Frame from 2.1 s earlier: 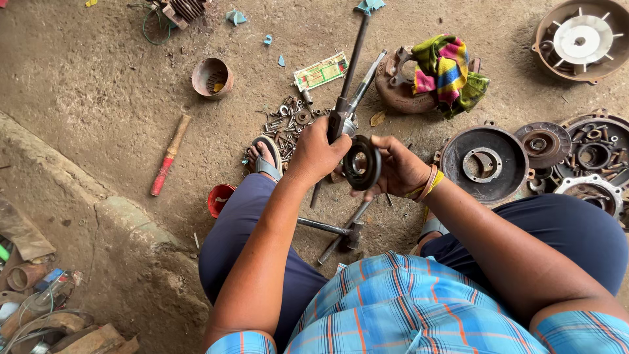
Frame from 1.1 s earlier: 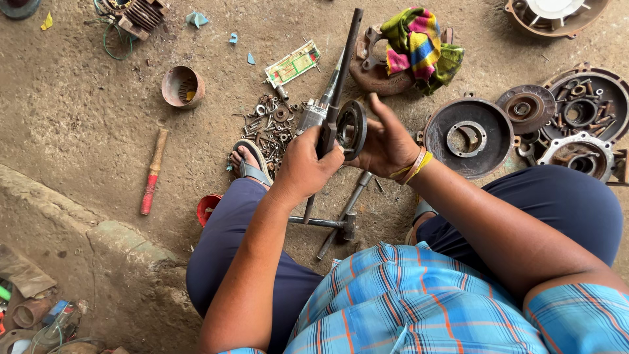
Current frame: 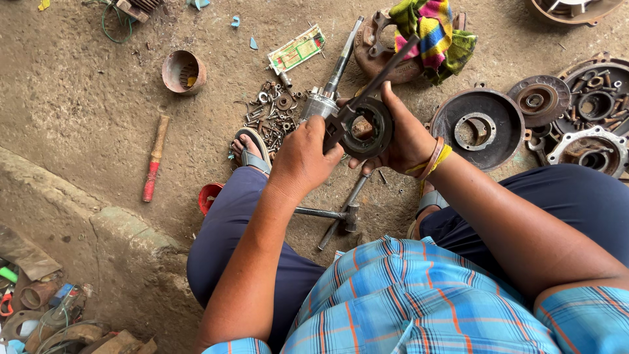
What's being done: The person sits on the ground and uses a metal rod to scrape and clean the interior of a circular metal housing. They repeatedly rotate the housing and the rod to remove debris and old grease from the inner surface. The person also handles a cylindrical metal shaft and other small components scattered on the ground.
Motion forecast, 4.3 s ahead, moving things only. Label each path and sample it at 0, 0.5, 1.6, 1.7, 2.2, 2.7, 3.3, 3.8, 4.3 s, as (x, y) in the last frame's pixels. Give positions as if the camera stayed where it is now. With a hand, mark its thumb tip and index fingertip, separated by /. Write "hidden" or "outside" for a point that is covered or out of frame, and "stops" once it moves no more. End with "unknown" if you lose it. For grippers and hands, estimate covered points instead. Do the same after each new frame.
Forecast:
long dark metal rod (tap wrench): (335, 127) (328, 122) (320, 113) (320, 117) (322, 128) (330, 131) (302, 122) (295, 121) (288, 126)
dark metal ring-shaped housing: (364, 128) (358, 142) (350, 146) (354, 137) (369, 120) (362, 124) (393, 126) (402, 125) (410, 151)
left hand: (340, 146)/(319, 133) (334, 138)/(314, 124) (336, 141)/(330, 143) (337, 140)/(332, 144) (339, 142)/(335, 147) (345, 146)/(341, 148) (324, 135)/(316, 138) (318, 147)/(312, 146) (311, 142)/(305, 142)
right hand: (390, 83)/(339, 108) (381, 104)/(349, 104) (358, 177)/(340, 112) (357, 175)/(351, 106) (359, 156)/(379, 80) (373, 132)/(367, 84) (456, 94)/(358, 99) (471, 95)/(364, 98) (491, 114)/(362, 124)

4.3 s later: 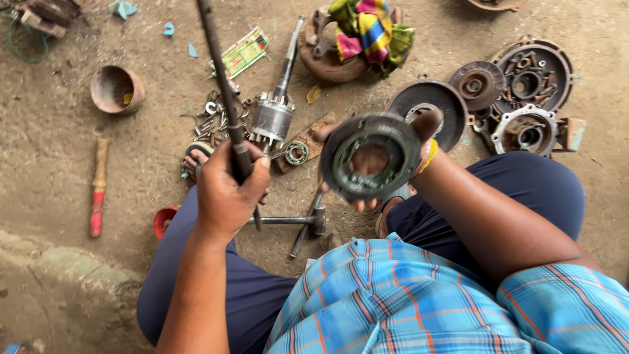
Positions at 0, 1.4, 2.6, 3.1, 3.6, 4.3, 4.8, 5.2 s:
long dark metal rod (tap wrench): (239, 146) (222, 147) (229, 150) (229, 149) (227, 151) (229, 149) (226, 144) (238, 166)
dark metal ring-shaped housing: (371, 157) (355, 162) (346, 174) (356, 190) (368, 198) (374, 220) (364, 165) (364, 149)
left hand: (267, 159)/(260, 160) (249, 155)/(245, 157) (255, 158)/(249, 159) (254, 159)/(248, 160) (254, 159)/(248, 160) (256, 159)/(249, 158) (257, 157)/(251, 157) (274, 179)/(265, 175)
right hand: (443, 114)/(318, 134) (453, 129)/(296, 123) (437, 193)/(309, 131) (440, 229)/(331, 156) (459, 232)/(356, 163) (458, 255)/(368, 206) (446, 198)/(340, 112) (430, 181)/(339, 92)

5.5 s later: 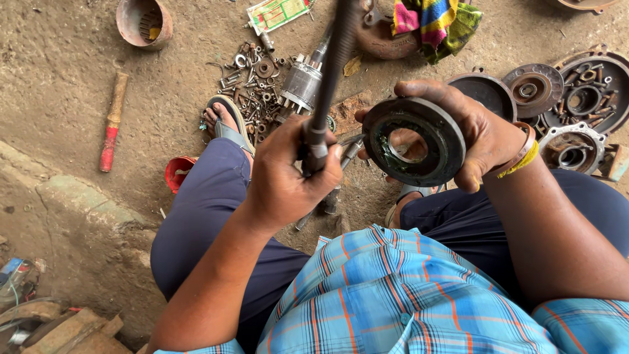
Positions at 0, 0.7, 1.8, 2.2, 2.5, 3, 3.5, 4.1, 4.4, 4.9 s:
long dark metal rod (tap wrench): (316, 143) (322, 118) (355, 130) (337, 120) (336, 116) (326, 113) (324, 111) (326, 104) stops
dark metal ring-shaped housing: (413, 142) (387, 137) (388, 114) (373, 110) (370, 125) (364, 130) (369, 144) (372, 139) (375, 133) (382, 131)
left hand: (337, 152)/(327, 141) (340, 131)/(325, 121) (368, 154)/(359, 145) (354, 140)/(349, 134) (354, 140)/(348, 136) (350, 128)/(343, 128) (345, 122)/(335, 118) (342, 117)/(330, 106) (343, 119)/(332, 114) (346, 122)/(335, 112)
right hand: (477, 191)/(401, 84) (424, 189)/(392, 84) (420, 66)/(377, 71) (393, 143)/(368, 78) (381, 138)/(359, 99) (382, 167)/(359, 82) (396, 149)/(361, 121) (396, 104)/(359, 103) (405, 116)/(355, 111) (397, 179)/(374, 81)

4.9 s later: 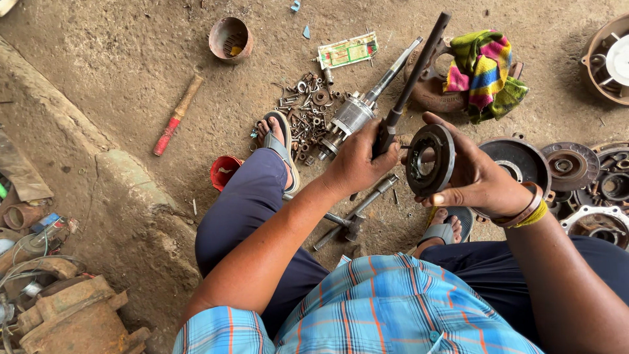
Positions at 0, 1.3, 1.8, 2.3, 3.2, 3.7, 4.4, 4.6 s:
long dark metal rod (tap wrench): (386, 131) (382, 137) (366, 117) (366, 118) (374, 122) (384, 134) (378, 132) (383, 128)
dark metal ring-shaped housing: (429, 160) (409, 150) (400, 168) (415, 140) (417, 161) (415, 182) (406, 168) (418, 169)
left hand: (396, 148)/(388, 138) (398, 151)/(391, 151) (383, 134)/(377, 134) (385, 134)/(377, 135) (392, 137)/(387, 140) (401, 149)/(393, 152) (392, 144)/(389, 144) (399, 141)/(394, 143)
right hand: (437, 204)/(430, 118) (416, 182)/(414, 116) (412, 205)/(391, 178) (412, 193)/(409, 188) (447, 145)/(425, 131) (441, 131)/(422, 118) (455, 134)/(459, 95) (445, 137)/(420, 118)

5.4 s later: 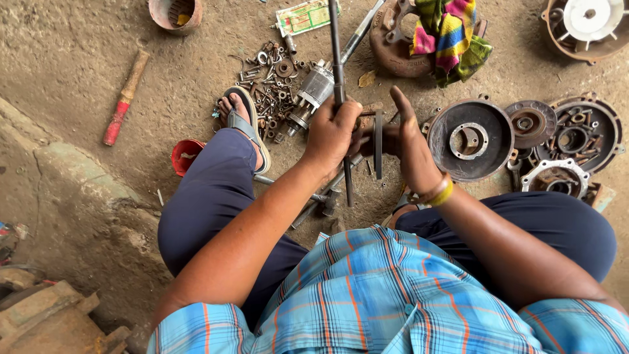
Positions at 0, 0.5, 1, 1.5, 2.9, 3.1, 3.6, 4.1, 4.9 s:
long dark metal rod (tap wrench): (341, 102) (345, 111) (356, 116) (352, 113) (356, 111) (358, 104) (359, 88) (359, 129) (368, 109)
dark metal ring-shaped housing: (378, 145) (377, 93) (391, 108) (383, 125) (389, 144) (393, 139) (381, 142) (384, 165) (399, 144)
left hand: (356, 108)/(354, 115) (360, 117)/(356, 126) (366, 130)/(364, 139) (364, 122)/(361, 134) (365, 100)/(365, 129) (371, 95)/(370, 125) (365, 82)/(365, 111) (364, 88)/(367, 120) (377, 86)/(379, 116)
right hand: (410, 124)/(396, 88) (421, 133)/(417, 76) (388, 146)/(399, 91) (381, 167)/(397, 80) (371, 169)/(396, 103) (379, 160)/(396, 100) (398, 129)/(373, 128) (372, 197)/(381, 131) (389, 162)/(399, 106)

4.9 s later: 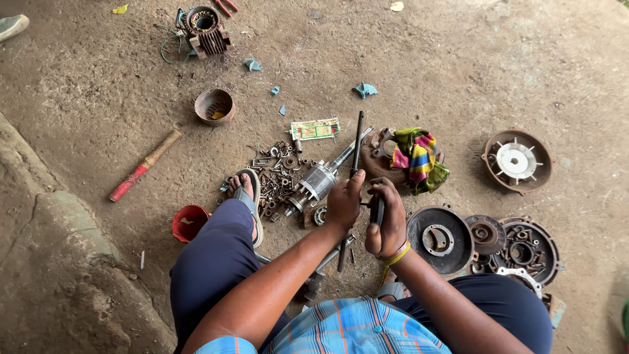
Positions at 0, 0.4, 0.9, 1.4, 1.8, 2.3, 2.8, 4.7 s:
long dark metal rod (tap wrench): (352, 189) (371, 183) (380, 177) (362, 216) (358, 216) (355, 217) (356, 213) hidden
dark metal ring-shaped housing: (377, 210) (394, 197) (396, 193) (389, 216) (379, 212) (364, 205) (362, 208) hidden
left hand: (360, 172)/(360, 195) (381, 178)/(376, 192) (389, 173)/(377, 199) (380, 189)/(361, 220) (372, 185)/(385, 195) (367, 176)/(382, 188) (365, 182)/(382, 185) (354, 154)/(362, 151)
right hand: (371, 222)/(378, 184) (411, 191)/(401, 168) (403, 170)/(412, 145) (388, 254)/(367, 210) (370, 230)/(350, 211) (357, 235)/(334, 202) (351, 238)/(337, 191) (369, 177)/(352, 188)

